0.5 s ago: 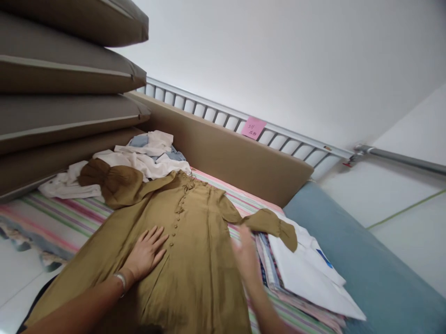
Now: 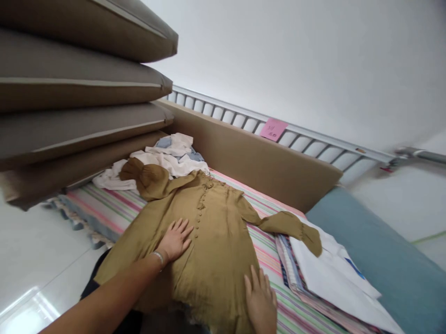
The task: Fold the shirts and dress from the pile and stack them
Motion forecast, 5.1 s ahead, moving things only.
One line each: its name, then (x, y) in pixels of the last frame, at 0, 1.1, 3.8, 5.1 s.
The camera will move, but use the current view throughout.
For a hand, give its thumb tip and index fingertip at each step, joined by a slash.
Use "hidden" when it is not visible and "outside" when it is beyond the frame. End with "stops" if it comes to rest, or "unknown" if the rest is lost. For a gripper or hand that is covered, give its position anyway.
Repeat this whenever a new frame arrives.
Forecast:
olive-brown buttoned blouse: (195, 241) (195, 241) (190, 253) (187, 260)
left hand: (190, 240)/(193, 228) (148, 248)/(151, 231) (221, 299)/(217, 297) unknown
right hand: (247, 280)/(253, 268) (248, 290)/(254, 275) unknown

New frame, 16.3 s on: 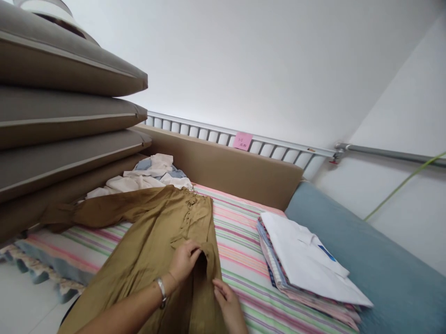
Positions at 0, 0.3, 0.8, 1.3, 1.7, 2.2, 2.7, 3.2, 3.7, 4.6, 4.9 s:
olive-brown buttoned blouse: (164, 255) (165, 255) (169, 260) (168, 261) (168, 259) (170, 257) (176, 256) (179, 260) (180, 261) (171, 263) (164, 262)
left hand: (200, 248)/(203, 251) (207, 251)/(210, 252) (180, 251)/(191, 239) (171, 261)/(179, 242) (160, 276)/(167, 263) (176, 279)/(184, 270) (178, 239)/(181, 238) (181, 242)/(187, 238) (181, 242)/(184, 243) (173, 247)/(178, 245) (167, 317)/(174, 315)
right hand: (215, 288)/(212, 281) (215, 286)/(212, 280) (228, 272)/(227, 269) unknown

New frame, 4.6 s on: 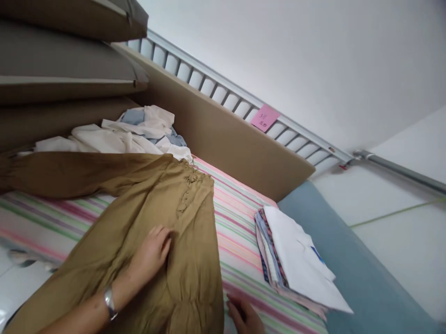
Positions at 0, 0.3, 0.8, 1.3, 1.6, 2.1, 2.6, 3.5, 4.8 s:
left hand: (169, 241)/(175, 238) (158, 333)/(167, 327) (183, 323)/(170, 327) outside outside outside (184, 281)/(187, 280) (191, 256)/(203, 245) outside/(38, 308)
right hand: (228, 300)/(225, 298) (219, 316)/(216, 312) (209, 313)/(214, 323) (214, 332)/outside outside outside (228, 299)/(226, 303) (199, 183)/(206, 180) (181, 269)/(188, 249)

